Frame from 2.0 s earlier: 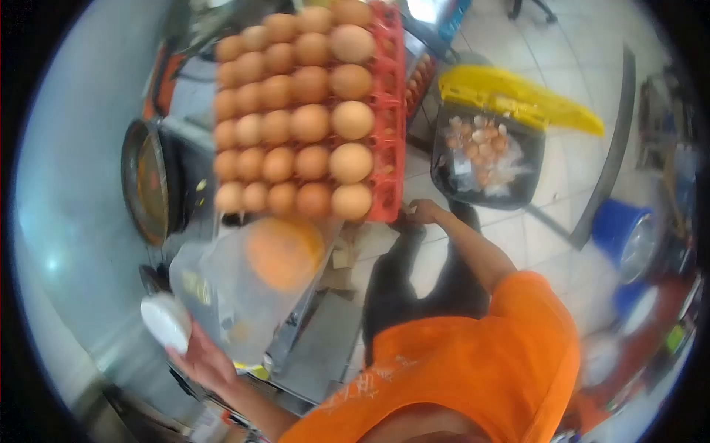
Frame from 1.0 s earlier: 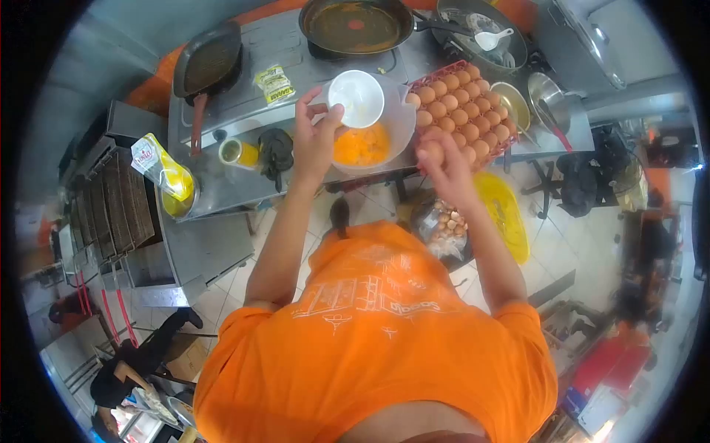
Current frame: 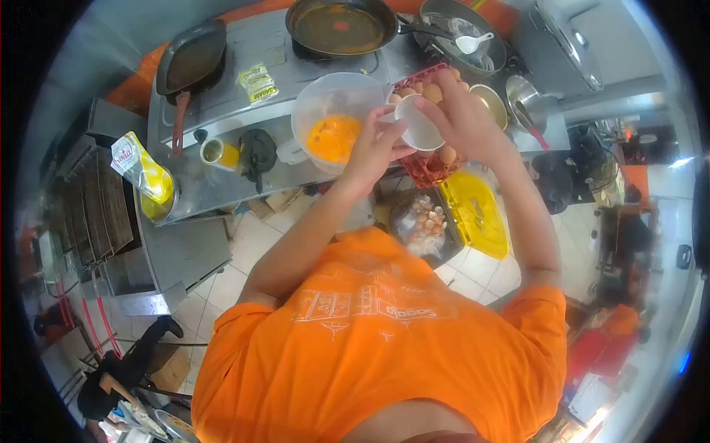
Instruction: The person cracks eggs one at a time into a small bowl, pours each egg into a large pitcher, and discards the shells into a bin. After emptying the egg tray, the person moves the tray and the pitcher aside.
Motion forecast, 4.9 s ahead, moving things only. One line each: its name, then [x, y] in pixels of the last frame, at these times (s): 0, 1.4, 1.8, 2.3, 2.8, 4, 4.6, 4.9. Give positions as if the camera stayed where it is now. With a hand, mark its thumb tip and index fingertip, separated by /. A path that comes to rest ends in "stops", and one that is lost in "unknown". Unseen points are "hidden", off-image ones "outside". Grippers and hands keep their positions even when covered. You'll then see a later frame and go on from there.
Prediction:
small white bowl: [419, 123] [324, 101] [338, 103] [443, 131] [482, 156] [453, 129] [335, 109] [337, 107]
brown egg: hidden [455, 152] [378, 152] [464, 125] [499, 145] [464, 218] hidden hidden
left hand: [402, 118]/[396, 106] [331, 117]/[301, 86] [336, 111]/[304, 89] [429, 124]/[414, 108] [470, 149]/[455, 128] [439, 125]/[423, 104] [336, 118]/[298, 85] [341, 119]/[304, 81]
right hand: [421, 101]/[430, 87] [455, 146]/[466, 135] [372, 156]/[375, 129] [456, 131]/[465, 94] [497, 151]/[513, 114] [469, 221]/[480, 210] [506, 179]/[515, 171] [455, 147]/[469, 136]

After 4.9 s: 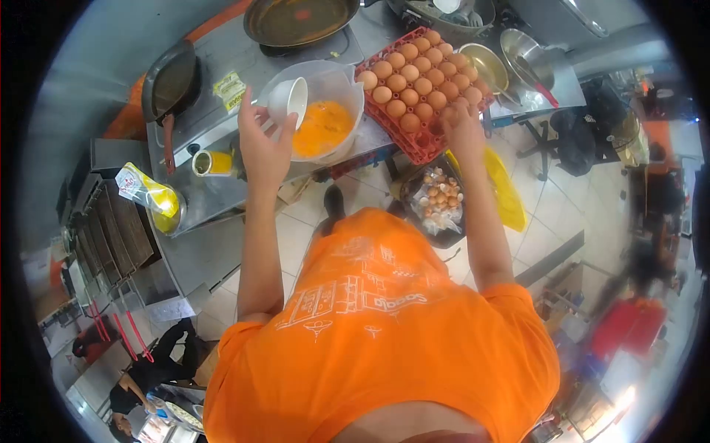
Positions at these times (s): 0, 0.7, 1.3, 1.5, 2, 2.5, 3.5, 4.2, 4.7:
small white bowl: [288, 103] [282, 100] [401, 102] [421, 109] [446, 123] [404, 97] [282, 101] [299, 95] [385, 98]
brown egg: [450, 116] [339, 141] [404, 77] [420, 78] [457, 82] [460, 177] hidden hidden hidden
brown egg: hidden hidden hidden hidden hidden hidden hidden [352, 121] [393, 71]
left hand: [295, 114]/[251, 87] [270, 111]/[237, 99] [377, 98]/[363, 81] [397, 103]/[384, 86] [428, 117]/[412, 100] [379, 98]/[375, 80] [265, 119]/[237, 96] [290, 108]/[257, 90] [360, 100]/[346, 83]
right hand: [443, 116]/[457, 101] [333, 143]/[331, 122] [388, 83]/[396, 61] [407, 79]/[420, 57] [445, 87]/[459, 64] [463, 186]/[472, 167] [481, 74]/[483, 72] [342, 133]/[343, 104] [383, 78]/[386, 53]

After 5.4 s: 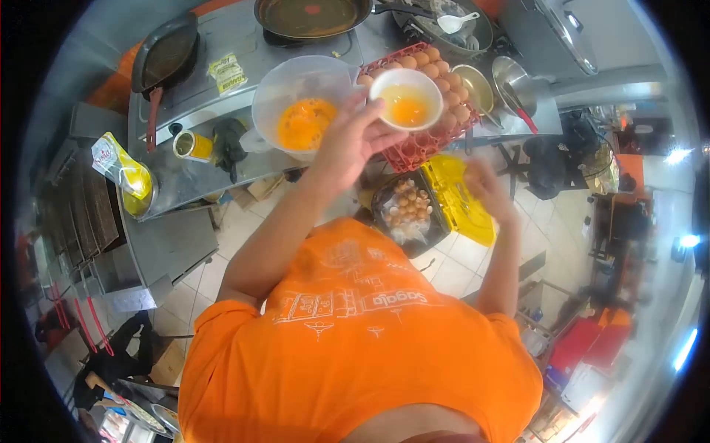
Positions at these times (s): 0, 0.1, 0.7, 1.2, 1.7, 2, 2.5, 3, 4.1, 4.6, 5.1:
small white bowl: [405, 101] [373, 84] [289, 94] [292, 97] [385, 112] [405, 121] [357, 93] [279, 88] [393, 121] [395, 109] [274, 92]
brown egg: [472, 177] [448, 196] hidden hidden hidden hidden hidden hidden hidden hidden hidden
brown egg: [397, 131] [397, 131] [409, 127] [328, 142] [370, 91] [403, 86] [442, 187] hidden hidden hidden hidden
brown egg: [412, 122] [412, 122] [412, 122] [412, 122] [412, 122] [412, 122] [412, 122] [415, 121] [395, 94] [456, 155] hidden
left hand: [380, 98]/[387, 91] [343, 84]/[351, 73] [297, 110]/[249, 77] [287, 106]/[244, 87] [368, 108]/[347, 89] [386, 117]/[367, 98] [333, 95]/[320, 81] [288, 109]/[245, 72] [376, 115]/[361, 93] [372, 108]/[362, 93] [276, 109]/[234, 81]
right hand: [467, 179]/[469, 160] [458, 191]/[464, 173] [406, 129]/[418, 111] [327, 141]/[330, 112] [376, 88]/[387, 70] [400, 88]/[414, 70] [438, 192]/[446, 178] [410, 122]/[420, 106] [393, 97]/[399, 80] [453, 160]/[456, 142] [419, 117]/[431, 103]

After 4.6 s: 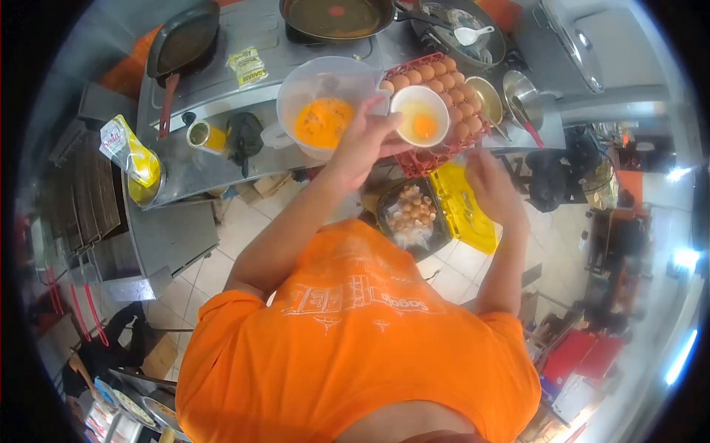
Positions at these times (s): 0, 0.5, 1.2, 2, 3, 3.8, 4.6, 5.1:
small white bowl: [419, 116] [303, 88] [321, 94] [429, 134] [305, 81] [390, 101] [413, 107] [310, 82]
brown egg: hidden [442, 121] [378, 128] [440, 108] hidden hidden hidden hidden
brown egg: [405, 122] [405, 122] hidden hidden [410, 121] [419, 101] [469, 165] hidden
left hand: [400, 114]/[388, 97] [305, 105]/[263, 74] [318, 106]/[277, 79] [416, 130]/[402, 111] [314, 102]/[270, 66] [376, 102]/[355, 80] [394, 106]/[381, 90] [320, 102]/[281, 63]
right hand: [469, 168]/[473, 152] [434, 125]/[447, 113] [367, 133]/[373, 108] [440, 115]/[445, 92] [412, 120]/[417, 107] [406, 106]/[412, 84] [464, 180]/[462, 160] [411, 118]/[420, 102]

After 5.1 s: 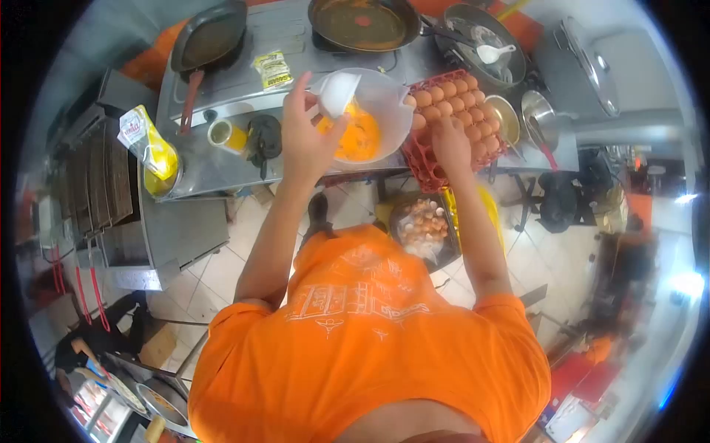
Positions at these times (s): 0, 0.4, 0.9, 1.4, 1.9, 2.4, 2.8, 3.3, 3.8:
small white bowl: [338, 93] [341, 93] [347, 100] [422, 129] [447, 148] [362, 93] [344, 99] [338, 95] [358, 98]
brown egg: hidden [440, 130] [390, 152] [439, 114] [462, 120] [469, 210] hidden hidden hidden
brown egg: [432, 114] [432, 114] [432, 114] [432, 114] [432, 114] [432, 114] [439, 113] [411, 135] [392, 148]
left hand: [346, 114]/[311, 72] [345, 112]/[312, 71] [350, 113]/[312, 78] [409, 127]/[390, 103] [433, 145]/[417, 123] [344, 99]/[332, 81] [345, 115]/[312, 80] [335, 108]/[299, 80] [349, 106]/[319, 82]
right hand: [432, 134]/[441, 119] [432, 133]/[444, 118] [384, 152]/[387, 134] [427, 117]/[437, 101] [454, 126]/[462, 107] [469, 204]/[476, 193] [438, 121]/[434, 107] [401, 137]/[411, 117] [387, 148]/[392, 128]

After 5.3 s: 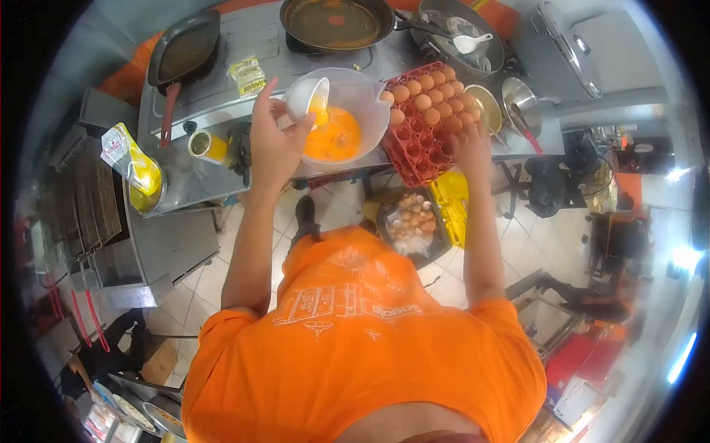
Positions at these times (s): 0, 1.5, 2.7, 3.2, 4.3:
small white bowl: [309, 102] [388, 120] [307, 101] [303, 105] [433, 148]
brown egg: [457, 140] [409, 102] hidden hidden hidden
brown egg: hidden hidden [454, 127] [429, 123] [447, 118]
left hand: [312, 114]/[278, 80] [371, 118]/[354, 99] [313, 117]/[280, 84] [310, 123]/[272, 87] [420, 143]/[404, 124]
right hand: [453, 135]/[466, 123] [396, 107]/[410, 85] [444, 132]/[454, 120] [420, 122]/[427, 106] [438, 130]/[448, 105]

